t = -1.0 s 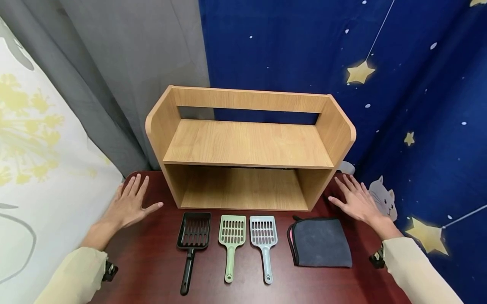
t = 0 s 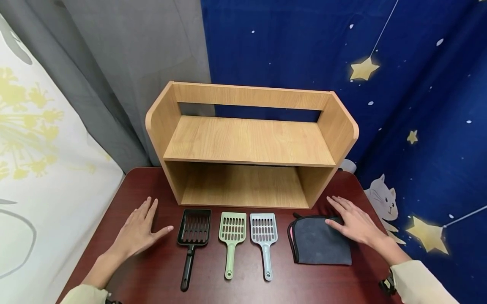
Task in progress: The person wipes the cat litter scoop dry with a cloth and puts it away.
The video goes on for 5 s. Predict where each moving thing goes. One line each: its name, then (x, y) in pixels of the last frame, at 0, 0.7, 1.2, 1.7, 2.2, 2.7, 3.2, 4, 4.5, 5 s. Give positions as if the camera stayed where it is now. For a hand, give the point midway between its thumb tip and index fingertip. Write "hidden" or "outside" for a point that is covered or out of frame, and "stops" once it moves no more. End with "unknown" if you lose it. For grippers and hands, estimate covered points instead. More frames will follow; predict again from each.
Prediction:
black litter scoop: (193, 239) (193, 239) (193, 239) (194, 239) (194, 239) (193, 239) (192, 236) (216, 223) (237, 224) (253, 229)
folded dark gray and pink cloth: (320, 241) (320, 241) (320, 241) (320, 241) (322, 240) (328, 234) (322, 227) (299, 204) (281, 199) (259, 204)
left hand: (159, 214) (178, 234) (183, 240) (182, 241) (179, 244) (178, 247) (177, 243) (199, 227) (220, 225) (235, 228)
right hand: (324, 211) (303, 224) (296, 222) (294, 224) (303, 217) (313, 211) (315, 209) (303, 195) (284, 190) (260, 199)

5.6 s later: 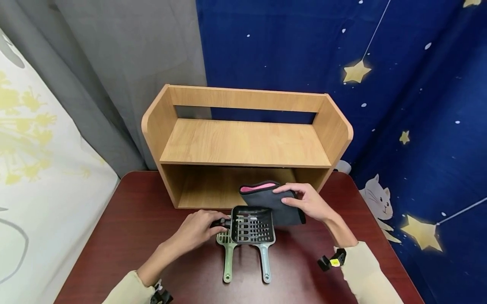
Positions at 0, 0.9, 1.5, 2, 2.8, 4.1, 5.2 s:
black litter scoop: (242, 225) (246, 222) (249, 218) (245, 216) (251, 212) (247, 213) (266, 222)
folded dark gray and pink cloth: (273, 204) (285, 205) (284, 215) (269, 221) (278, 216) (288, 207) (272, 198)
left hand: (224, 224) (229, 223) (232, 219) (242, 217) (239, 215) (230, 215) (247, 219)
right hand: (273, 197) (279, 194) (271, 196) (248, 206) (258, 201) (286, 188) (280, 184)

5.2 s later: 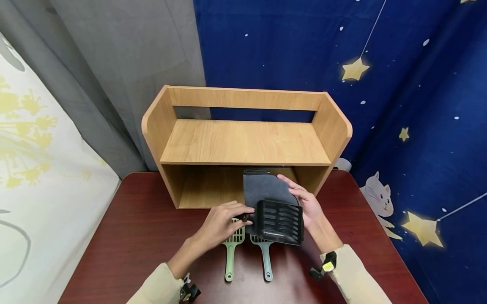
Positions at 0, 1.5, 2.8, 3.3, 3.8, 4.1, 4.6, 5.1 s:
black litter scoop: (266, 220) (250, 212) (241, 202) (241, 199) (242, 203) (243, 200) (243, 202) (242, 207)
folded dark gray and pink cloth: (272, 197) (290, 207) (276, 205) (262, 212) (280, 205) (264, 214) (272, 214) (287, 213)
left hand: (247, 218) (233, 214) (229, 211) (235, 210) (230, 213) (235, 210) (233, 212) (226, 217)
right hand: (280, 183) (295, 188) (266, 215) (254, 219) (278, 203) (254, 222) (269, 214) (294, 203)

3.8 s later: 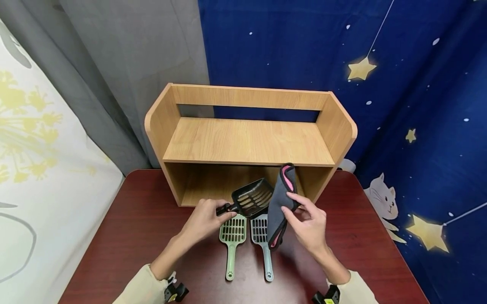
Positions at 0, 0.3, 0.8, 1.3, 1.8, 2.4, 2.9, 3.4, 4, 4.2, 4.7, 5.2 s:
black litter scoop: (243, 203) (244, 199) (244, 201) (244, 207) (235, 194) (218, 154) (209, 140) (206, 133) stops
folded dark gray and pink cloth: (282, 205) (265, 214) (274, 214) (289, 214) (301, 217) (318, 218) (327, 216) (325, 217) (325, 218) stops
left hand: (232, 212) (237, 210) (234, 211) (227, 216) (214, 205) (200, 172) (193, 155) (193, 145) (195, 136) (199, 134) (204, 135) (197, 137)
right hand: (280, 203) (255, 222) (271, 215) (296, 204) (307, 205) (322, 204) (330, 204) (329, 204) (328, 205) (326, 207) (324, 209) (323, 211)

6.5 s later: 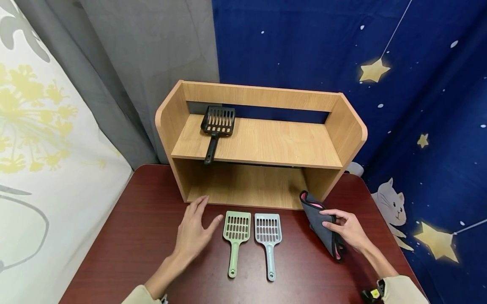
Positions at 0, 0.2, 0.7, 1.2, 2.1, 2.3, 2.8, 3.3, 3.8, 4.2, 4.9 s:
green litter scoop: (236, 236) (236, 236) (236, 236) (236, 235) (231, 230) (231, 228) (253, 224) (272, 233) (261, 225) (269, 230) (249, 218)
folded dark gray and pink cloth: (322, 225) (320, 226) (316, 228) (316, 229) (320, 226) (323, 223) (315, 215) (278, 209) (291, 208) (273, 205) (300, 210)
left hand: (209, 206) (218, 220) (228, 233) (226, 234) (217, 234) (219, 232) (239, 227) (258, 231) (247, 225) (253, 229) (235, 220)
right hand: (319, 219) (317, 221) (310, 224) (309, 226) (315, 221) (320, 217) (317, 204) (281, 201) (290, 198) (276, 199) (302, 198)

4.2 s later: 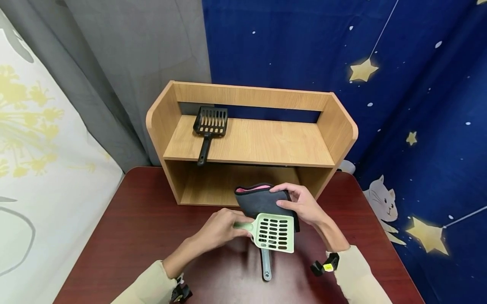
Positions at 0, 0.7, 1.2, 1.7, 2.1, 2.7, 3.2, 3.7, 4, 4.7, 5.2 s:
green litter scoop: (263, 230) (244, 219) (251, 217) (250, 215) (249, 216) (247, 215) (247, 216) (251, 215) (256, 216) (248, 217) (257, 218)
folded dark gray and pink cloth: (267, 205) (295, 209) (275, 221) (278, 220) (269, 221) (278, 217) (286, 217) (287, 209) (280, 206) (286, 206) (275, 199)
left hand: (248, 230) (229, 221) (240, 220) (239, 218) (242, 218) (236, 217) (232, 219) (236, 219) (241, 219) (235, 219) (242, 219)
right hand: (271, 199) (296, 197) (260, 207) (261, 208) (253, 207) (273, 203) (287, 199) (293, 192) (285, 190) (294, 189) (286, 189)

